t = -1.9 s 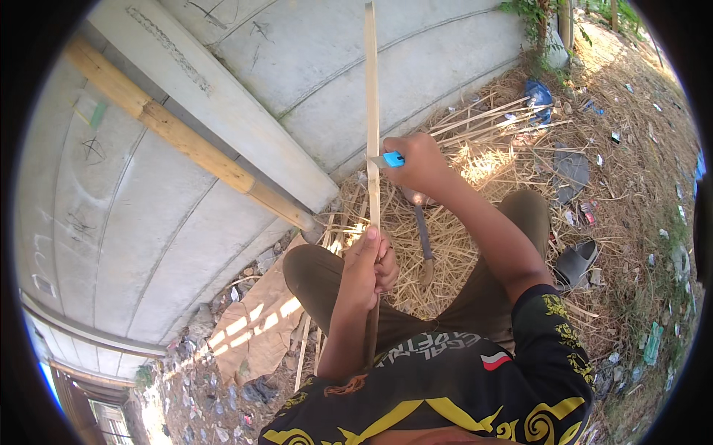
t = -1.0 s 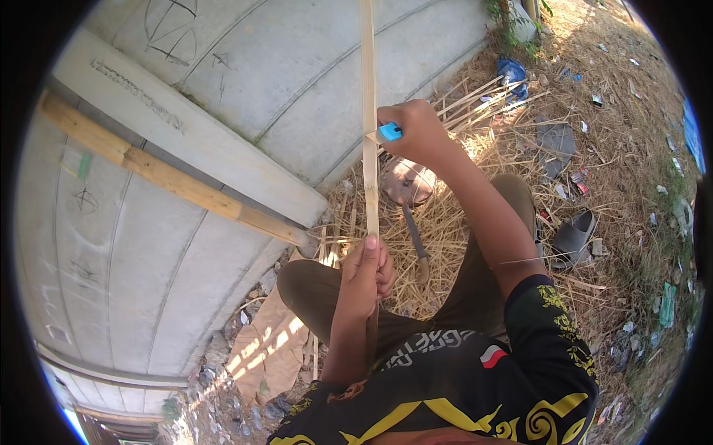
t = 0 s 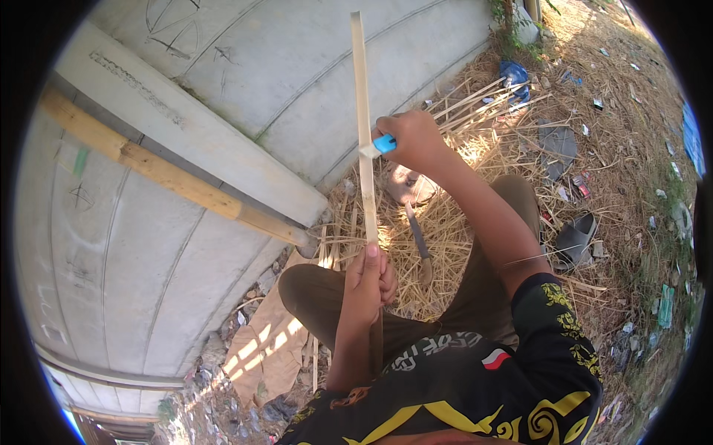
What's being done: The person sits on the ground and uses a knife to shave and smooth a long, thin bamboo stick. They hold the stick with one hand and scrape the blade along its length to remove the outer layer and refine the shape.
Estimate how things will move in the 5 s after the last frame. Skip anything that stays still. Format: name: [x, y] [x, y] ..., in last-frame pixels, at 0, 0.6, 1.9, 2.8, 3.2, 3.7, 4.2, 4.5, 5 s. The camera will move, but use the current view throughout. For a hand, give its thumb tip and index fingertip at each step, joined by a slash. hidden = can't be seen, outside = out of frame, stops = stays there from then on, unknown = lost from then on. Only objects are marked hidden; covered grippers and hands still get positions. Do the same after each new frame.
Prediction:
long thin bamboo strip: [368, 189] [367, 213] [352, 208] [339, 222] [371, 219] [327, 210] [361, 213] [421, 236] [336, 230]
blue utility knife: [383, 145] [444, 85] [363, 165] [346, 188] [371, 142] [341, 195] [366, 141] [443, 84] [349, 192]
left hand: [369, 243]/[382, 268] [368, 282]/[377, 303] [361, 249]/[372, 266] [357, 283]/[365, 299] [374, 283]/[381, 300] [340, 263]/[352, 282] [365, 276]/[373, 296] [384, 330]/[385, 342] [346, 283]/[359, 299]
right hand: [384, 141]/[384, 136] [432, 93]/[438, 101] [371, 163]/[373, 160] [361, 174]/[368, 175] [387, 144]/[391, 148] [364, 192]/[368, 191] [383, 150]/[386, 153] [440, 102]/[442, 107] [362, 194]/[365, 189]

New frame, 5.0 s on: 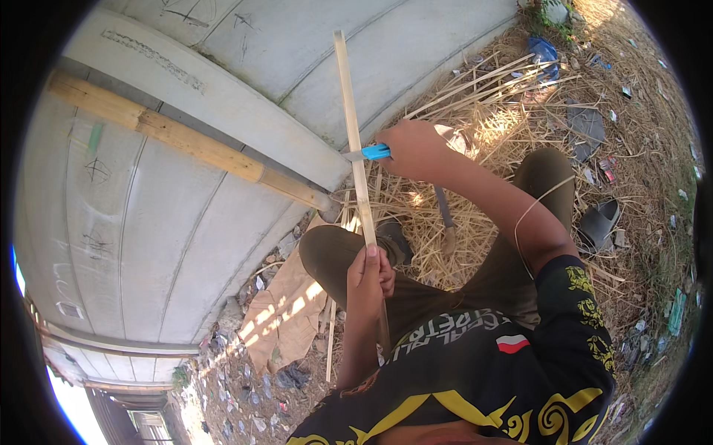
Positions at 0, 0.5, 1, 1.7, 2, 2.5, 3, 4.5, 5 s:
long thin bamboo strip: [361, 189] [355, 171] [423, 168] [374, 159] [413, 175] [371, 146] [428, 150] [385, 187] [369, 182]
blue utility knife: [375, 152] [375, 169] [473, 25] [392, 143] [507, 37] [394, 156] [455, 59] [396, 135] [383, 141]
left hand: [369, 245]/[381, 262] [359, 221]/[374, 249] [399, 248]/[408, 274] [377, 207]/[391, 237] [402, 247]/[409, 272] [374, 202]/[390, 234] [411, 233]/[419, 263] [381, 239]/[396, 255] [388, 246]/[394, 259]
right hand: [388, 155]/[392, 149] [377, 173]/[376, 163] [451, 37]/[458, 52] [392, 133]/[400, 132] [485, 47]/[488, 64] [392, 156]/[393, 148] [441, 61]/[449, 74] [405, 136]/[415, 137] [403, 130]/[408, 135]

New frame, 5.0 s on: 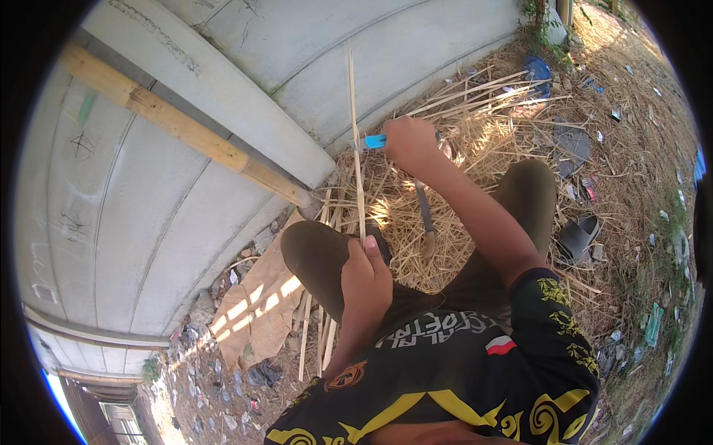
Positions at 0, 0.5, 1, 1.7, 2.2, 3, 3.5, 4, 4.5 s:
long thin bamboo strip: [359, 180] [405, 242] [372, 211] [381, 205] [388, 187] [371, 195] [406, 198] [359, 181] [389, 172]
blue utility knife: [374, 141] [482, 57] [385, 197] [426, 113] [406, 136] [386, 160] [433, 90] [381, 166] [409, 99]
left hand: [374, 245]/[378, 259] [375, 319]/[376, 330] [372, 258]/[380, 267] [380, 266]/[386, 283] [383, 260]/[390, 284] [371, 267]/[378, 289] [397, 272]/[400, 290] [363, 237]/[372, 261] [397, 254]/[399, 271]
right hand: [395, 132]/[399, 137] [476, 71]/[480, 80] [399, 193]/[404, 193] [426, 119]/[432, 121] [421, 132]/[424, 135] [401, 166]/[407, 164] [444, 103]/[445, 107] [396, 168]/[400, 166] [422, 111]/[424, 115]

